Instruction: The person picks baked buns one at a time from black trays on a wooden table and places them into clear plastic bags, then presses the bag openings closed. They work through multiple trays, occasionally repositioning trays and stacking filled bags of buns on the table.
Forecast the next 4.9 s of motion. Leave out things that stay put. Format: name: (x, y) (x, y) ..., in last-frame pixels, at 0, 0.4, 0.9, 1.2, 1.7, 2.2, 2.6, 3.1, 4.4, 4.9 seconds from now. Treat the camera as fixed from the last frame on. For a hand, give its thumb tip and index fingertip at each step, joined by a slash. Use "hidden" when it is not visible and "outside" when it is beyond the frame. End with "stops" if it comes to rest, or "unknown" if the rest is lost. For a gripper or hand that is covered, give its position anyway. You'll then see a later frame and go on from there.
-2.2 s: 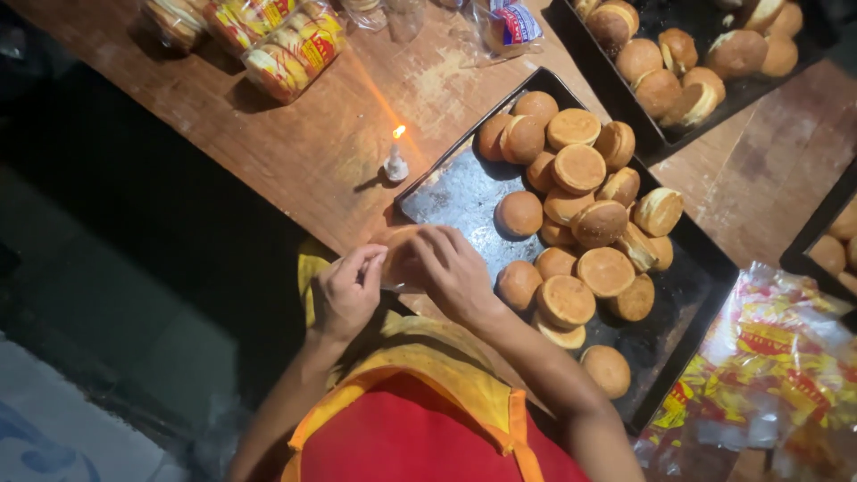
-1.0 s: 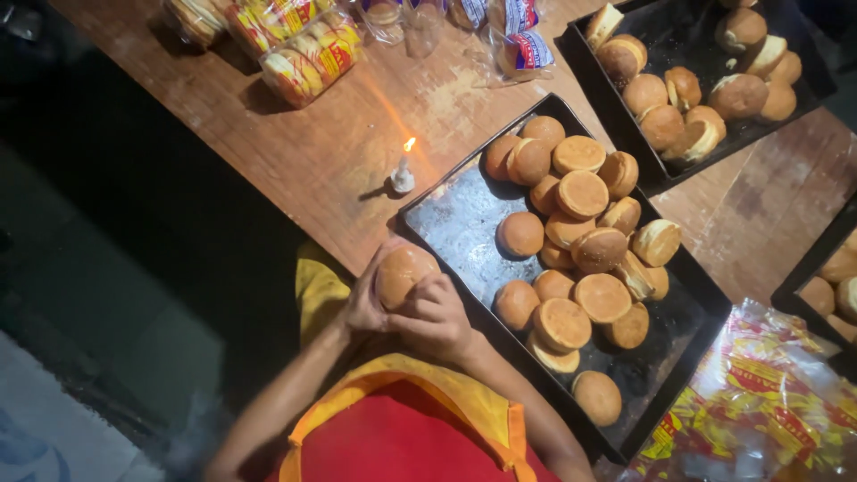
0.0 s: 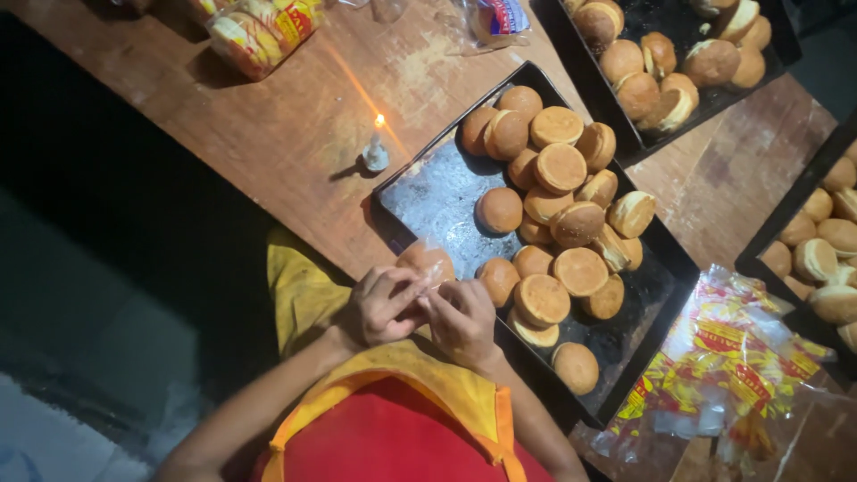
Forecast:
yellow and red printed plastic bun bag: (423, 273) (427, 285) (417, 297) (411, 291) (387, 268) (386, 231) (390, 233) (391, 232) (363, 268) (372, 250)
left hand: (421, 311)/(423, 279) (410, 310)/(425, 299) (412, 294)/(420, 287) (413, 279)/(423, 261) (369, 197)/(368, 196) (367, 160)/(358, 175) (369, 161)/(364, 173) (367, 159)/(363, 179) (360, 236)/(351, 229) (354, 259)/(340, 197)
right hand: (429, 301)/(425, 288) (433, 272)/(447, 236) (435, 295)/(432, 268) (416, 283)/(406, 271) (386, 185)/(392, 203) (381, 148)/(382, 166) (384, 148)/(385, 166) (383, 149)/(383, 164) (407, 231)/(397, 225) (370, 271)/(383, 214)

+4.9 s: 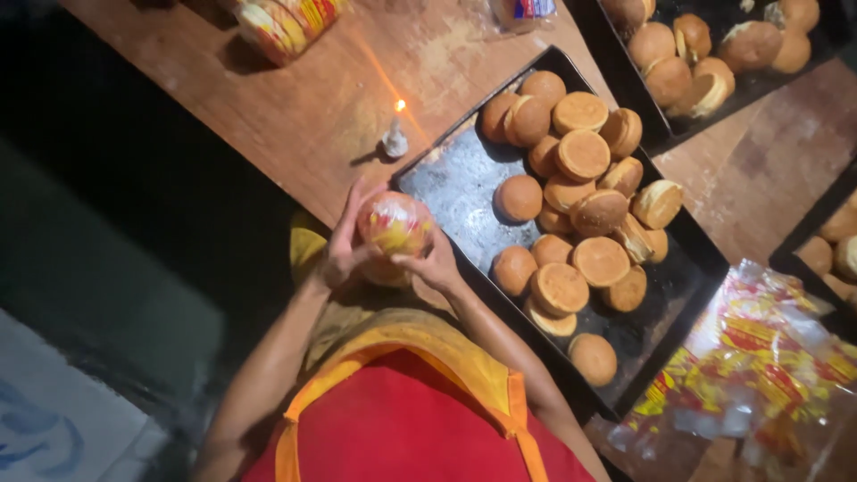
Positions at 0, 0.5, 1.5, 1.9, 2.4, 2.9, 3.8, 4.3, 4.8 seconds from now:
yellow and red printed plastic bun bag: (394, 234) (405, 262) (338, 34) (351, 41) stops
yellow and red printed plastic bun bag: hidden hidden hidden hidden hidden (721, 398) (540, 278) (456, 262) (447, 237)
round baked bun: (560, 291) (560, 291) (560, 291) (560, 291) (560, 291) (560, 291) (560, 291) (560, 291) (617, 290)
purple lighter: hidden hidden (439, 230) (439, 230) (447, 249) (441, 238) (444, 224) (446, 212) (446, 212)
left hand: (379, 245)/(369, 185) (382, 242)/(383, 206) (327, 108)/(335, 89) (405, 237)/(412, 226) (436, 259)/(444, 242) (422, 244)/(428, 226) (502, 262)/(507, 263) (429, 238)/(405, 254) (419, 204)/(435, 207)
right hand: (394, 258)/(410, 203) (440, 213)/(409, 192) (474, 277)/(480, 262) (497, 283)/(496, 269) (718, 349)/(733, 351) (699, 386)/(701, 390) (592, 300)/(600, 290) (544, 267)/(550, 258) (581, 283)/(591, 271)

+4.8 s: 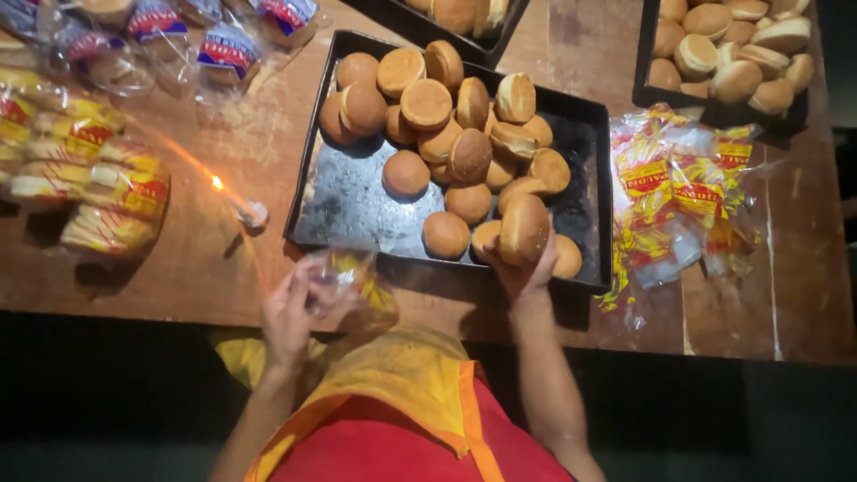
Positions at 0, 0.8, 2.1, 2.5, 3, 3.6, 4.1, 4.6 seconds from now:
yellow and red printed plastic bun bag: (348, 288) (376, 247) (373, 328) (377, 305) (366, 286) (340, 249) (373, 276) (348, 273)
round baked bun: (524, 229) (380, 297) (393, 302) (407, 275) (395, 287) (388, 254) (383, 264) (363, 267)
left hand: (302, 279)/(322, 269) (351, 249)/(393, 243) (352, 264)/(354, 260) (359, 271)/(361, 268) (376, 286)/(374, 268) (405, 327)/(411, 294) (392, 304)/(388, 296) (404, 308)/(401, 303)
right hand: (487, 247)/(490, 231) (393, 270)/(397, 258) (412, 342)/(393, 287) (428, 289)/(403, 257) (393, 310)/(383, 261) (407, 251)/(386, 233) (399, 298)/(385, 243) (392, 300)/(393, 291)

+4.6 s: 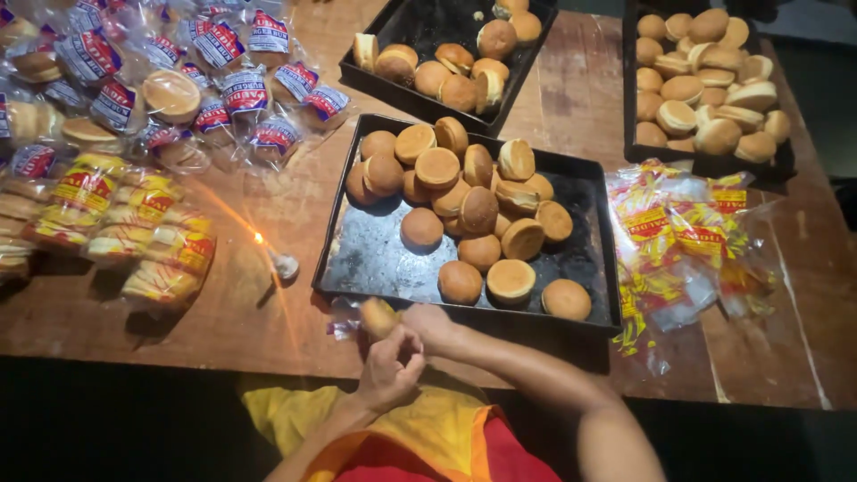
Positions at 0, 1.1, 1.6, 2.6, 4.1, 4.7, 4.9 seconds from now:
yellow and red printed plastic bun bag: (364, 321) (379, 334) (369, 342) (386, 315) stops
round baked bun: (379, 317) (382, 333) (360, 333) (380, 338) stops
round baked bun: (459, 283) (448, 288) (481, 290) (486, 299) (505, 321) (512, 329) (506, 334)
left hand: (418, 350)/(415, 345) (356, 361)/(354, 337) (366, 340)/(365, 332) (481, 341)/(477, 328) (479, 326)/(480, 318) (480, 329)/(474, 316) (475, 327)/(473, 318)
right hand: (408, 347)/(408, 339) (443, 309)/(443, 267) (507, 264)/(456, 270) (525, 272)/(470, 267) (535, 287)/(494, 296) (543, 300)/(504, 302) (539, 304)/(504, 307)

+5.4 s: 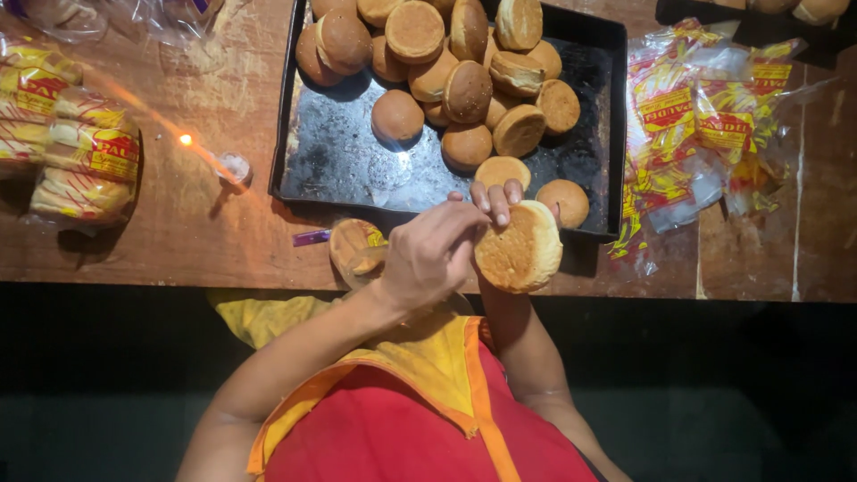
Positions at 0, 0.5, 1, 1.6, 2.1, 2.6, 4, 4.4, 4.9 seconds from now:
yellow and red printed plastic bun bag: (359, 252) (359, 252) (359, 252) (381, 269) (368, 249) (347, 249) (391, 240) (356, 237) (366, 228)
round baked bun: (517, 246) (514, 247) (544, 173) (458, 204) (376, 233) (366, 233) hidden hidden hidden
round baked bun: (502, 175) (502, 175) (502, 175) (502, 175) (525, 176) (462, 207) (393, 235) (361, 230) hidden
round baked bun: (466, 145) (466, 145) (466, 145) (466, 145) (466, 145) (466, 145) (551, 161) (444, 193) (363, 223)
left hand: (476, 233)/(481, 217) (482, 238)/(481, 221) (408, 251)/(394, 211) (366, 235)/(367, 222) (316, 210)/(317, 200) (323, 214)/(321, 204) (317, 214)/(315, 204) (315, 210)/(316, 202) (311, 218)/(315, 206)
right hand: (553, 202)/(519, 204) (552, 207)/(515, 206) (588, 177)/(561, 158) (358, 261)/(353, 247) (493, 201)/(501, 154) (472, 230)/(481, 173) (586, 169)/(536, 123) (463, 221)/(467, 146) (412, 224)/(413, 200)

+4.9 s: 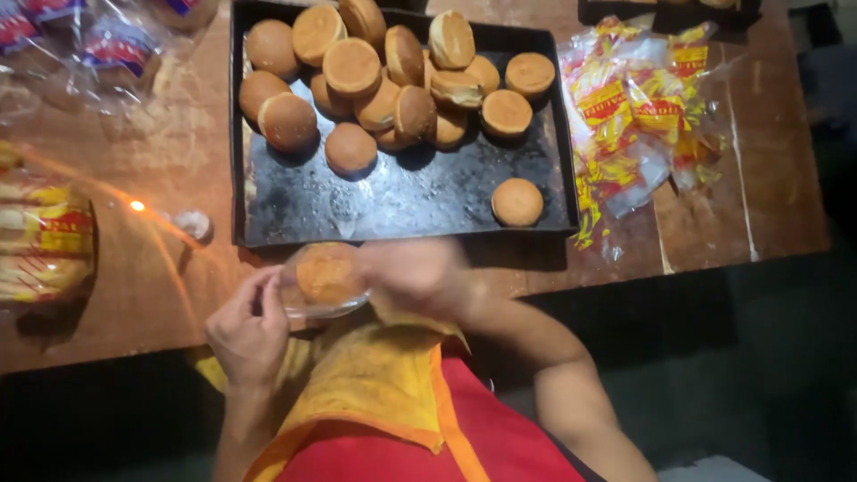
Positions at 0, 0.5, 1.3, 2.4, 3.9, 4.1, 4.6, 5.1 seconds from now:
yellow and red printed plastic bun bag: (325, 280) (324, 284) (310, 301) (323, 299) (314, 283) (302, 297) (269, 320) (254, 340)
round baked bun: (517, 202) (519, 196) (319, 282) (371, 243) (322, 268) (311, 288) (285, 308) (270, 318)
left hand: (275, 278)/(278, 266) (271, 275)/(271, 264) (290, 268)/(289, 259) (293, 357)/(321, 262) (340, 304)/(298, 249) (336, 329)/(282, 261) (293, 341)/(242, 339) (296, 341)/(278, 323)
right hand: (375, 266)/(371, 243) (556, 173)/(499, 163) (326, 283)/(318, 250) (396, 238)/(392, 240) (302, 300)/(296, 290) (365, 291)/(342, 239) (305, 310)/(294, 308) (305, 345)/(282, 334)

